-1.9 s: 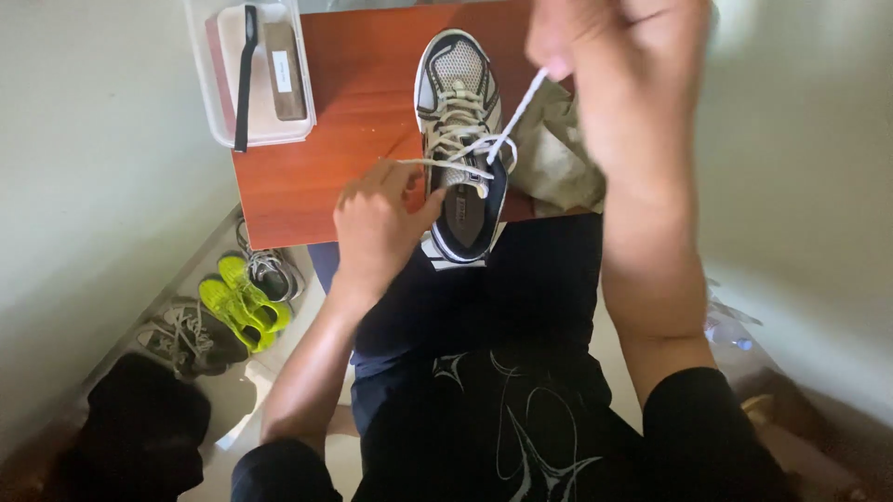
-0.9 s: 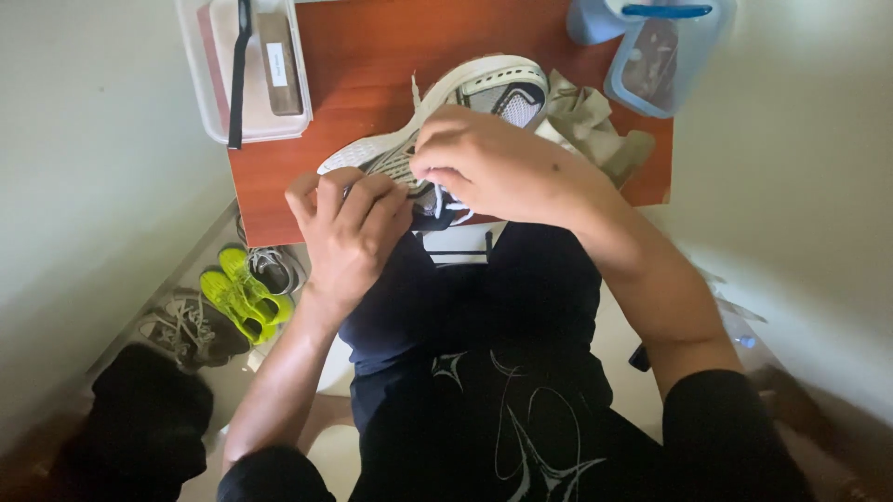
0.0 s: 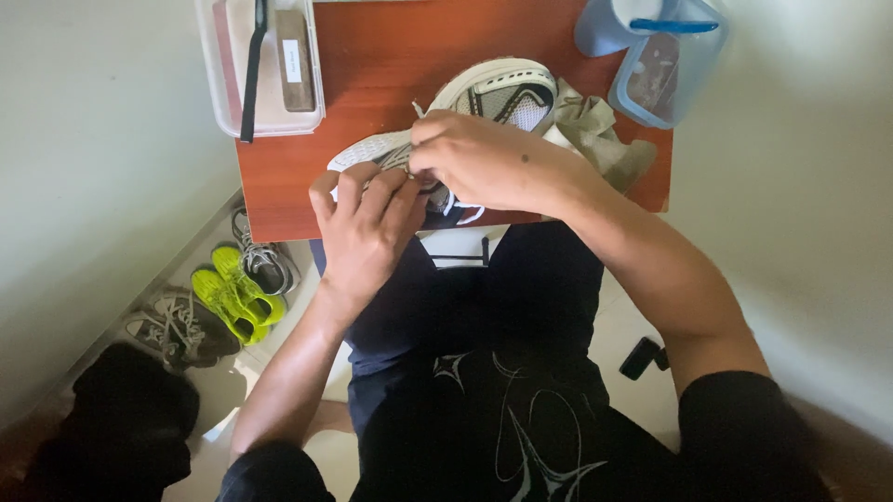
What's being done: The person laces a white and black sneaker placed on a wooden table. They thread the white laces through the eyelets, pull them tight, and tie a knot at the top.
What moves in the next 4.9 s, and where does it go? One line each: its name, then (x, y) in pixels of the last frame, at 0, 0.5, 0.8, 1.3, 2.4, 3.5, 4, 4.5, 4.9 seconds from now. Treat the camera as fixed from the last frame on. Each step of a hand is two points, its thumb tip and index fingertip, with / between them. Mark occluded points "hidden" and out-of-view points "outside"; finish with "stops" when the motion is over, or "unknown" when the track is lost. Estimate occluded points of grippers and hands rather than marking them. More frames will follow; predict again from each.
white and black sneaker: (444, 137) (452, 134) (452, 143) (449, 148) (463, 148) (465, 163) (465, 179) (478, 170) (470, 169)
white shoelace: (452, 198) (451, 172) (450, 100) (450, 104) (464, 141) (469, 160) (474, 171) (484, 168) (471, 170)
left hand: (417, 187)/(415, 181) (407, 164)/(406, 136) (398, 160)/(399, 143) (396, 158)/(396, 157) (426, 158)/(418, 140) (433, 185)/(416, 181) (418, 189)/(409, 188) (445, 187)/(432, 174) (435, 196)/(434, 176)
right hand: (436, 160)/(419, 173) (433, 137)/(419, 138) (411, 159)/(413, 134) (400, 153)/(412, 153) (586, 211)/(582, 212) (514, 244)/(526, 231) (500, 272)/(509, 258) (526, 246)/(532, 240) (597, 205)/(610, 176)

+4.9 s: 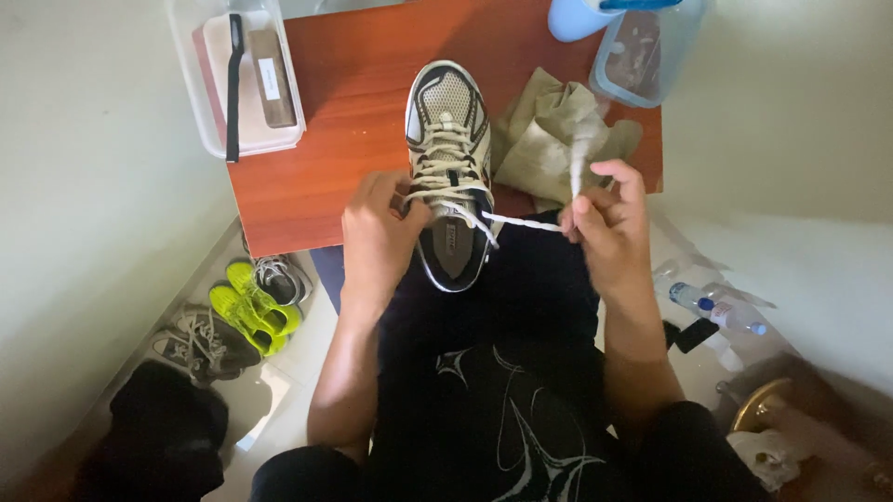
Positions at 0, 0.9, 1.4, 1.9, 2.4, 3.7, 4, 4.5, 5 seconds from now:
white shoelace: (452, 174) (447, 176) (444, 180) (441, 178) (442, 176) (440, 181) (456, 177) (435, 169) (440, 168)
left hand: (417, 204)/(413, 184) (426, 205)/(410, 191) (423, 209)/(409, 201) (417, 208)/(402, 194) (412, 196)/(411, 191) (407, 220)/(391, 217) (468, 216)/(469, 172) (376, 176)/(406, 185) (529, 232)/(520, 196)
right hand: (579, 200)/(593, 168) (464, 204)/(479, 196) (468, 197)/(470, 186) (479, 192)/(487, 158) (482, 196)/(480, 194) (559, 191)/(568, 222) (563, 187)/(562, 208) (516, 258)/(534, 272) (773, 73)/(724, 96)

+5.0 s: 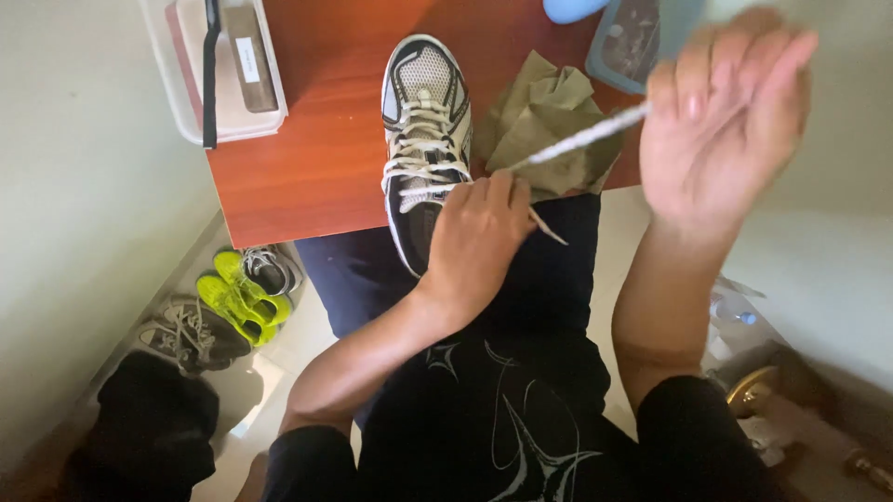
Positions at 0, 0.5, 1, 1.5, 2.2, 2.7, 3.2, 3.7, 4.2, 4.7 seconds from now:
left hand: (525, 224)/(517, 187) (469, 204)/(435, 141) (452, 170)/(453, 141) (425, 204)/(426, 186) (414, 183)/(414, 179) (498, 204)/(497, 199) (449, 230)/(425, 224) (452, 213)/(431, 225) (444, 216)/(430, 225) (438, 213)/(430, 223)
right hand: (792, 60)/(737, 84) (606, 129)/(586, 117) (436, 163)/(416, 118) (625, 37)/(599, 28) (601, 24)/(577, 35) (480, 3)/(458, 57) (438, 144)/(424, 143) (487, 176)/(476, 176) (506, 155)/(489, 148) (486, 159)/(469, 156)

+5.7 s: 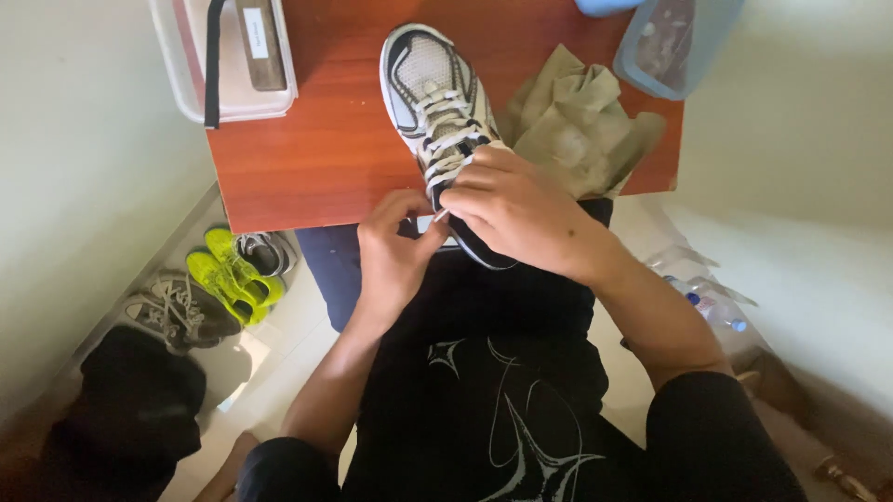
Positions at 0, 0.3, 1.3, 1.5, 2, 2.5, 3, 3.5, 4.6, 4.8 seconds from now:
left hand: (452, 215)/(435, 214) (439, 209)/(436, 208) (432, 212)/(432, 214) (421, 221)/(419, 223) (439, 213)/(441, 222) (378, 226)/(385, 238) (477, 231)/(473, 182) (434, 161)/(434, 145) (480, 183)/(464, 187) (500, 203)/(498, 174)
right hand: (456, 197)/(450, 206) (459, 191)/(449, 191) (467, 197)/(445, 192) (466, 196)/(445, 192) (464, 196)/(457, 203) (469, 195)/(453, 195) (518, 207)/(519, 167) (564, 205)/(561, 196) (503, 182)/(503, 155) (500, 185)/(502, 157)

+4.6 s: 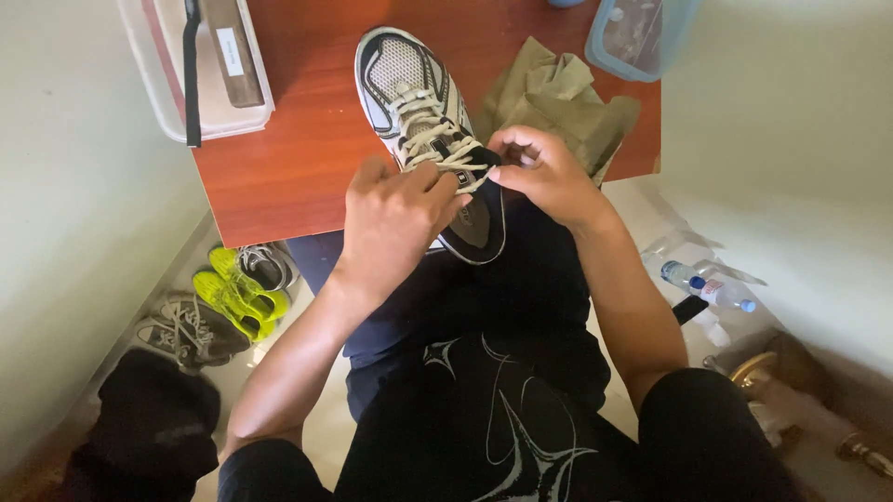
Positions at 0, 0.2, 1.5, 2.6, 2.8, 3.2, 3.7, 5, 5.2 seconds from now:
white shoelace: (434, 144) (427, 126) (435, 138) (430, 125) stops
left hand: (459, 185)/(443, 190) (483, 203)/(476, 174) (426, 180)/(432, 194) (473, 159)/(466, 182) (470, 156)/(465, 179) (479, 169)/(464, 180) (469, 181)/(462, 181) (471, 172)/(464, 182) (470, 174)/(461, 180)
right hand: (488, 181)/(487, 155) (485, 184)/(486, 156) (486, 180)/(494, 155) (485, 185)/(489, 167) (491, 176)/(487, 168) (484, 176)/(480, 171) (485, 181)/(481, 173) (497, 168)/(498, 170) (504, 166)/(504, 168)

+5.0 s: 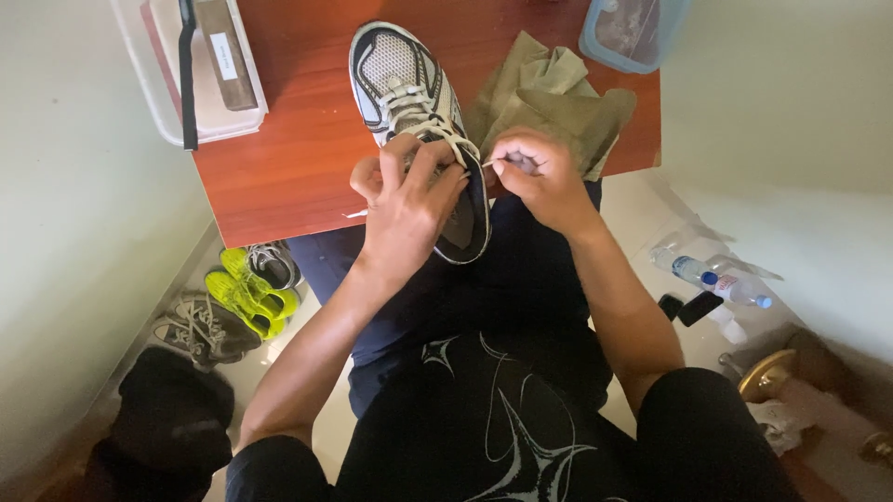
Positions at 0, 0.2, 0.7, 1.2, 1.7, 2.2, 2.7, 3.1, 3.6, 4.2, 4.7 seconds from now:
white shoelace: (421, 123) (421, 123) (417, 118) (425, 126) (433, 138) (424, 142) (426, 140) (427, 140) (421, 139) (421, 135) (425, 142)
left hand: (464, 169)/(457, 180) (463, 172)/(455, 178) (460, 169)/(451, 179) (462, 181)/(455, 172) (459, 188)/(416, 143) (408, 208)/(382, 173) (400, 188)/(387, 173) (391, 175)/(390, 173) (386, 160)/(383, 159) (390, 166)/(386, 157) (381, 175)/(382, 172)
right hand: (492, 165)/(493, 167) (499, 163)/(499, 165) (489, 170)/(473, 149) (510, 156)/(500, 154) (555, 150)/(553, 150) (470, 186)/(467, 135) (471, 174)/(476, 145) (478, 144)/(482, 145) (459, 147)/(458, 134) (471, 144)/(466, 130) (472, 152)/(480, 148)

